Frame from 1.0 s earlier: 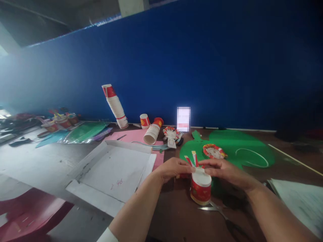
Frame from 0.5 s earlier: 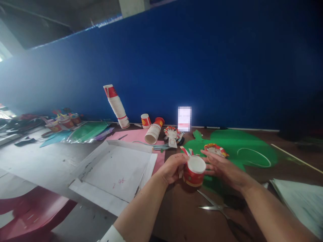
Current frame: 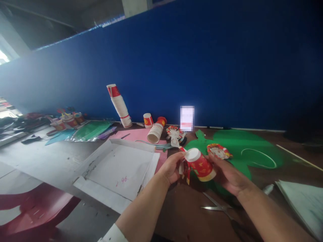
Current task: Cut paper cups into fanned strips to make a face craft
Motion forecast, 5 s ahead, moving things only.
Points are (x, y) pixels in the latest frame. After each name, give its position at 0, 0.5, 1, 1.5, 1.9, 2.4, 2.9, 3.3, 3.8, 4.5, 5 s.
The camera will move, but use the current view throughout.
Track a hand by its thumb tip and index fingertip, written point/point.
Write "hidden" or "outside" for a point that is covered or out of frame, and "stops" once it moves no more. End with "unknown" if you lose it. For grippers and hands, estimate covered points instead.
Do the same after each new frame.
red paper cup cut into fanned strips: (199, 165) (201, 172) (198, 170) (199, 173) (197, 174) (197, 174) (198, 173) (197, 169) (199, 167) (199, 164) (199, 167)
left hand: (187, 153)/(189, 156) (190, 157)/(190, 160) (188, 156)/(190, 158) (193, 163)/(191, 162) (194, 167)/(191, 165) (195, 169)/(190, 163) (192, 158)/(188, 162) (180, 151)/(178, 162) unknown
right hand: (207, 155)/(199, 158) (208, 160)/(201, 160) (204, 164)/(202, 161) (204, 159)/(198, 161) (201, 162)/(197, 165) (200, 163)/(195, 163) (200, 162)/(194, 161) (203, 160)/(197, 157) (207, 157)/(200, 152) (207, 156)/(202, 153) (205, 161)/(198, 155)

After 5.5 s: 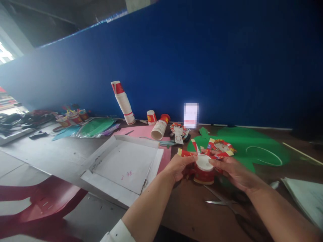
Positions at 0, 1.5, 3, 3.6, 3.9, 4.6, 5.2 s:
red paper cup cut into fanned strips: (204, 167) (204, 168) (204, 173) (206, 175) stops
left hand: (200, 157)/(198, 156) (195, 157)/(195, 157) (196, 164)/(200, 166) (197, 165)/(202, 168) (199, 167)/(201, 167) (199, 168)/(199, 170) (205, 173)/(202, 170)
right hand: (208, 158)/(202, 150) (207, 155)/(210, 144) (205, 164)/(204, 168) (206, 167)/(204, 172) (206, 168)/(203, 172) (209, 165)/(207, 168) (210, 172)/(208, 174)

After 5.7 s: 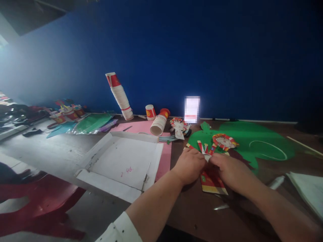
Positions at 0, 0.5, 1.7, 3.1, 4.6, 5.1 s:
left hand: (204, 167)/(202, 168) (203, 163)/(201, 164) (204, 163)/(200, 163) (199, 155)/(196, 155) (199, 158)/(195, 161) (186, 143)/(185, 149)
right hand: (218, 166)/(214, 172) (217, 163)/(211, 166) (216, 164)/(211, 169) (206, 155)/(208, 158) (210, 159)/(215, 167) (213, 157)/(220, 166)

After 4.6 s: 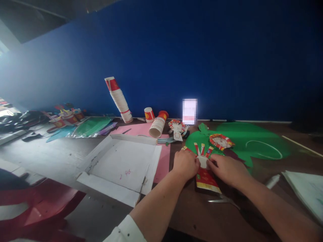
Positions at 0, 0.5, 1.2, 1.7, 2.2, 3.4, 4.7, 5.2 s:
left hand: (197, 158)/(193, 162) (184, 144)/(183, 150) (198, 158)/(191, 162) (197, 159)/(192, 163) (196, 159)/(192, 161) (195, 162)/(193, 164) (194, 155)/(192, 155) (194, 156)/(192, 156)
right hand: (208, 160)/(212, 167) (210, 157)/(218, 166) (207, 159)/(213, 167) (206, 158)/(212, 167) (206, 161)/(211, 168) (207, 165)/(207, 170) (213, 157)/(206, 155) (207, 159)/(201, 160)

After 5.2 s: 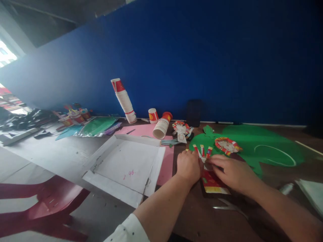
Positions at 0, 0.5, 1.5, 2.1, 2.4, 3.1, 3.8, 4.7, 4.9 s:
right hand: (212, 163)/(205, 163) (206, 122)/(197, 115) (209, 129)/(202, 128) (210, 169)/(207, 170) (210, 170)/(205, 170) (211, 171)/(204, 170) (210, 171)/(205, 170) (206, 169)/(201, 166) (205, 169)/(201, 167)

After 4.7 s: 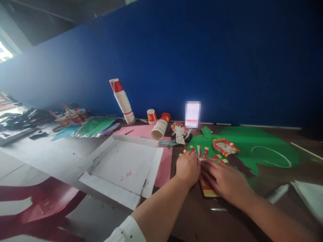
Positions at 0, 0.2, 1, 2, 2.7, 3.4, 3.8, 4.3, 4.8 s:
left hand: (196, 158)/(195, 160) (197, 159)/(196, 161) (197, 159)/(196, 161) (185, 150)/(187, 149) (196, 157)/(194, 161) (201, 162)/(196, 164) (198, 160)/(194, 160) (196, 158)/(194, 159) (198, 160)/(196, 161)
right hand: (204, 171)/(199, 168) (203, 171)/(199, 168) (203, 170)/(196, 164) (224, 158)/(219, 150) (213, 170)/(209, 170) (216, 169)/(209, 167) (219, 162)/(218, 164) (214, 160)/(213, 164) (209, 159)/(213, 166)

